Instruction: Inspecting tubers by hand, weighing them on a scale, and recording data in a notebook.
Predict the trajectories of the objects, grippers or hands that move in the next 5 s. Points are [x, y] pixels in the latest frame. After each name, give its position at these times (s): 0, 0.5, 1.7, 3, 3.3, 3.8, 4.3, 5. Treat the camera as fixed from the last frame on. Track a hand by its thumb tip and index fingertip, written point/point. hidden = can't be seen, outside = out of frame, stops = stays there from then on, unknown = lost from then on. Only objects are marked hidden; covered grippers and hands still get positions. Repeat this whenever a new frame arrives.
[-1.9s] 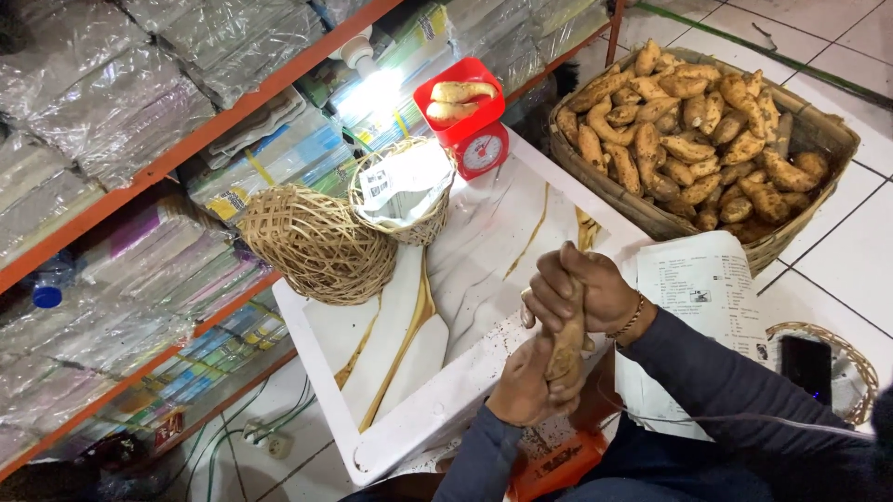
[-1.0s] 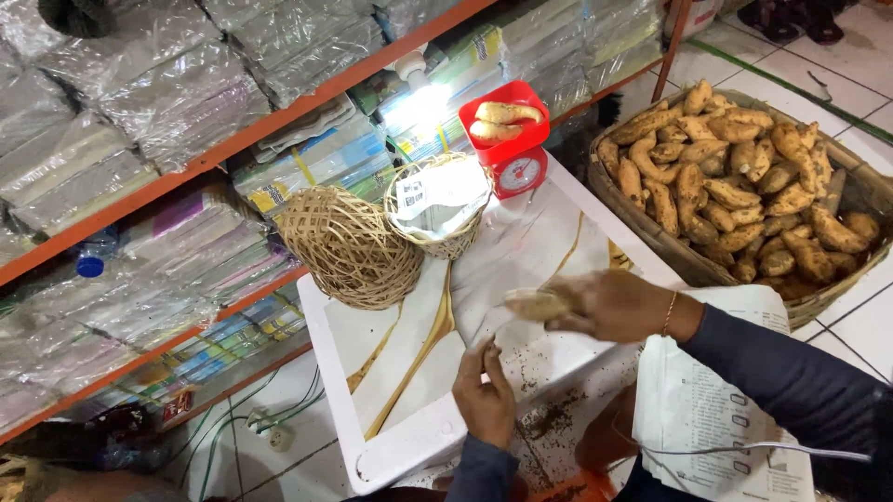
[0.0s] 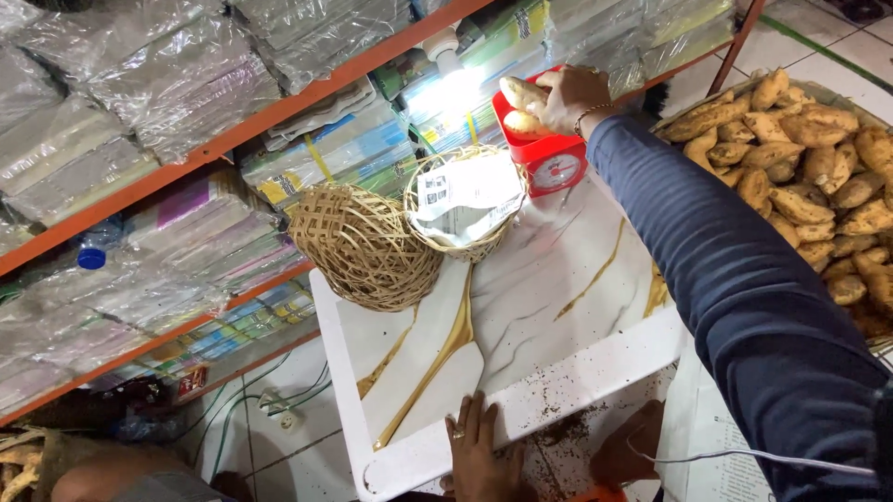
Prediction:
long slender sweet potato: [527, 96] [527, 98] [554, 81] [565, 99] stops
curved dirt-speckled sweet potato: hidden hidden hidden hidden hidden [864, 237] [719, 384] [710, 421]
left hand: [524, 445]/[495, 404] [524, 446]/[494, 403] [523, 443]/[494, 402] [519, 437]/[494, 403] [519, 439]/[494, 403] [523, 418]/[489, 385] [715, 434]/[708, 366] [673, 423]/[702, 399]
right hand: [527, 105]/[539, 89] [532, 113]/[541, 89] [544, 97]/[577, 75] [861, 280]/outside [847, 281]/outside [870, 273]/[889, 242] [731, 405]/[738, 334] [695, 418]/[701, 375]

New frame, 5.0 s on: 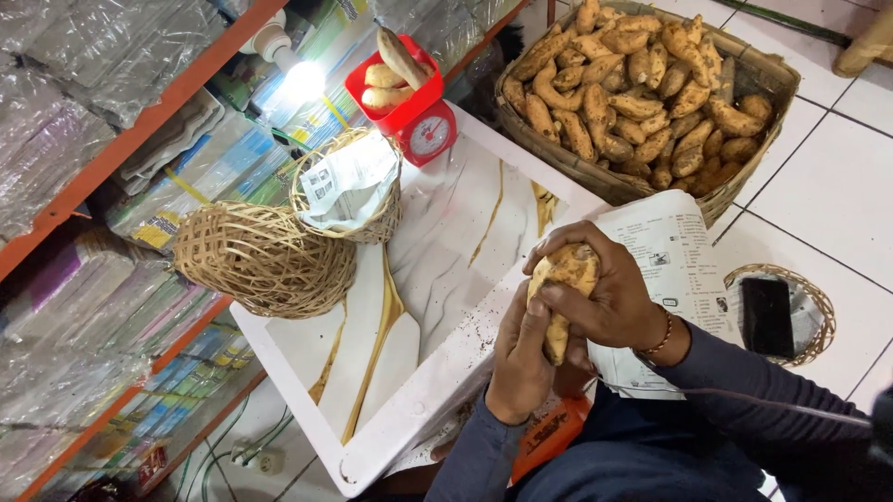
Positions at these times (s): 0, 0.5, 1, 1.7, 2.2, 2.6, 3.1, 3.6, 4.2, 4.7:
curved dirt-speckled sweet potato: [565, 286] [552, 305] [547, 305] [510, 302] [506, 306] [508, 320] [521, 322] stops
left hand: [541, 299]/[566, 275] [509, 302]/[567, 350] [534, 323]/[546, 295] [498, 299]/[487, 287] [502, 327]/[499, 289] [494, 327]/[499, 287] [511, 330]/[533, 308] [510, 328]/[534, 310] [509, 331]/[534, 311] [508, 329]/[528, 299]
right hand: [546, 285]/[543, 251] [570, 222]/[530, 278] [561, 242]/[536, 282] [512, 322]/[523, 291] [526, 320]/[500, 272] [515, 294]/[483, 260] [504, 310]/[476, 295] [506, 316]/[483, 299] [511, 310]/[486, 295] [514, 307]/[490, 290]

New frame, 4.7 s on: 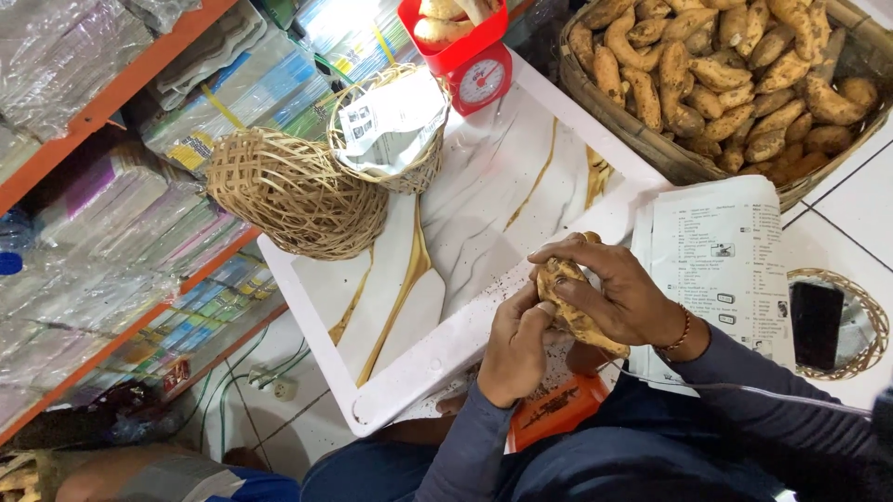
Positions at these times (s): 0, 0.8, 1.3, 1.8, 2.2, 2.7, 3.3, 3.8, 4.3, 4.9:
curved dirt-speckled sweet potato: [572, 301] [570, 299] [575, 295] [574, 290] [589, 288] [575, 295] [575, 293] [574, 289] [570, 295] [568, 294]
left hand: [551, 304]/[575, 274] [554, 310]/[576, 271] [552, 313]/[581, 272] [565, 283]/[571, 254] [545, 291]/[546, 292] [559, 307]/[583, 278] [558, 316]/[580, 281] [565, 315]/[574, 262] [556, 300]/[562, 261] [558, 318]/[577, 266]
right hand: [563, 282]/[537, 260] [564, 278]/[539, 253] [572, 268]/[549, 244] [578, 267]/[553, 243] [608, 253]/[579, 230] [583, 269]/[556, 245] [589, 260]/[560, 238] [596, 253]/[567, 232] [589, 261]/[558, 241] [584, 262]/[556, 242]

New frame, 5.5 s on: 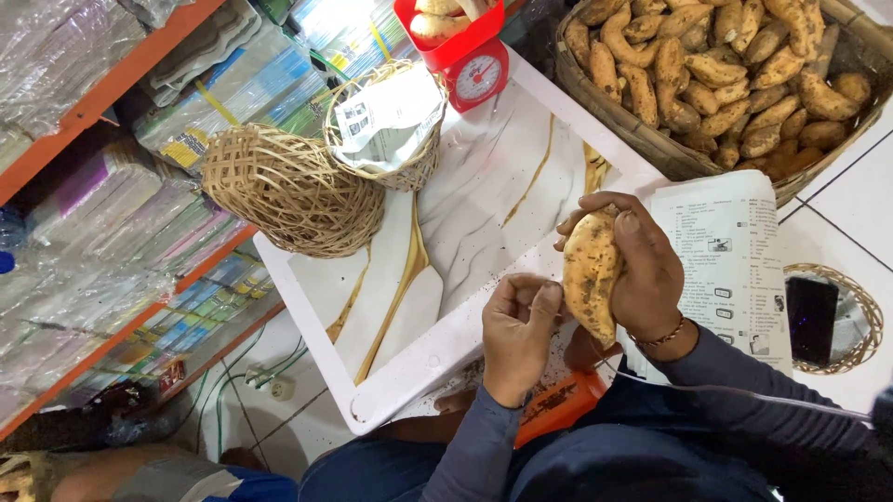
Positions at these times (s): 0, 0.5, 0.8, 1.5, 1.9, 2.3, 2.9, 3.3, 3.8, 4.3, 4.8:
curved dirt-speckled sweet potato: [590, 275] [560, 262] [559, 270] [548, 264] [552, 272] [554, 277] [545, 273] [545, 283] stops
left hand: [549, 286]/[555, 287] [541, 303]/[549, 254] [553, 314]/[549, 259] [539, 302]/[539, 255] [541, 292]/[561, 266] [548, 290]/[568, 259] [538, 306]/[548, 268] [532, 303]/[550, 268] [535, 304]/[549, 262] [535, 304]/[554, 264] [537, 312]/[558, 260]
right hand: [626, 217]/[581, 205] [581, 290]/[558, 206] [585, 291]/[549, 225] [584, 287]/[542, 214] [567, 263]/[536, 220] [566, 262]/[538, 224] [566, 293]/[521, 229] [566, 285]/[521, 228] [548, 286]/[518, 233] stops

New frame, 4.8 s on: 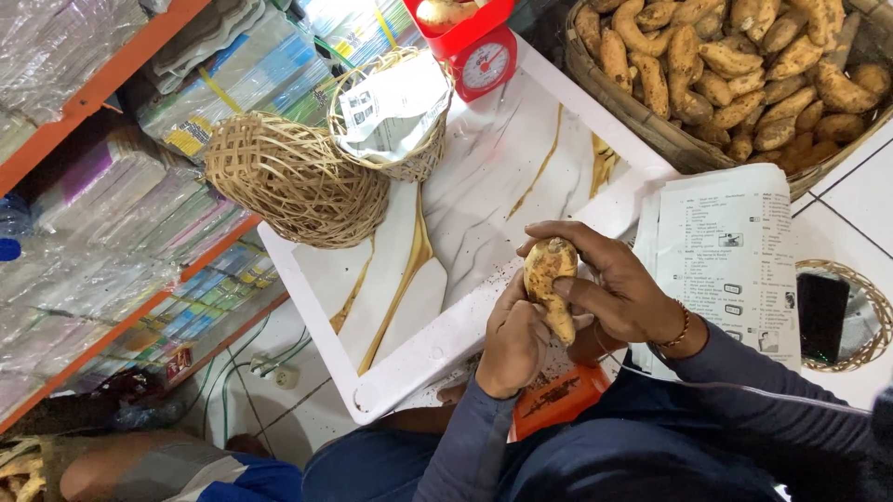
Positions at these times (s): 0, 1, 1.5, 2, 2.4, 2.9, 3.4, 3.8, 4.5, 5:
curved dirt-speckled sweet potato: [550, 280] [552, 279] [568, 275] [553, 264] [554, 259] [554, 262] [548, 264] [546, 266] [542, 267] [561, 267]
left hand: [544, 307]/[566, 255] [544, 295]/[564, 260] [510, 291]/[532, 282] [521, 278]/[561, 244] [532, 289]/[540, 248] [530, 287]/[537, 250] [535, 286]/[519, 243] [520, 288]/[533, 253] [518, 287]/[546, 258] [577, 306]/[554, 237]
right hand: [558, 280]/[525, 226] [558, 281]/[531, 230] [588, 260]/[553, 207] [565, 282]/[547, 202] [567, 296]/[545, 213] [571, 297]/[540, 215] [567, 301]/[537, 217] [586, 280]/[549, 214] [546, 275]/[526, 218] [568, 215]/[548, 216]

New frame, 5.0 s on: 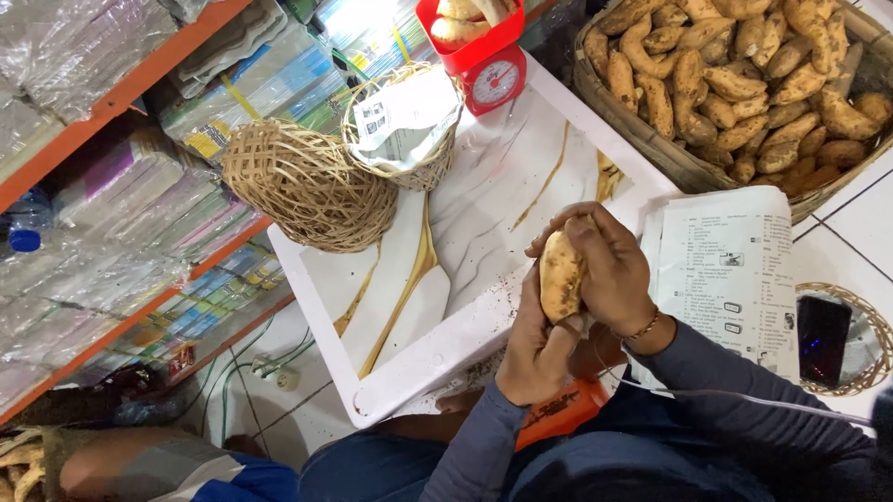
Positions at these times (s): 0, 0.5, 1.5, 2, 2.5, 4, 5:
curved dirt-speckled sweet potato: [561, 276] [561, 274] [566, 274] [571, 274] [565, 273] [563, 290] [535, 285]
left hand: [576, 315]/[556, 247] [545, 298]/[564, 258] [562, 324]/[572, 259] [560, 306]/[576, 255] [581, 313]/[559, 261] [585, 308]/[573, 294] [502, 296]/[524, 257]
right hand: [570, 226]/[550, 227] [581, 224]/[565, 225] [590, 216]/[571, 219] [595, 219]/[572, 220] [548, 298]/[547, 216] [577, 229]/[555, 252] [540, 242]/[521, 244]

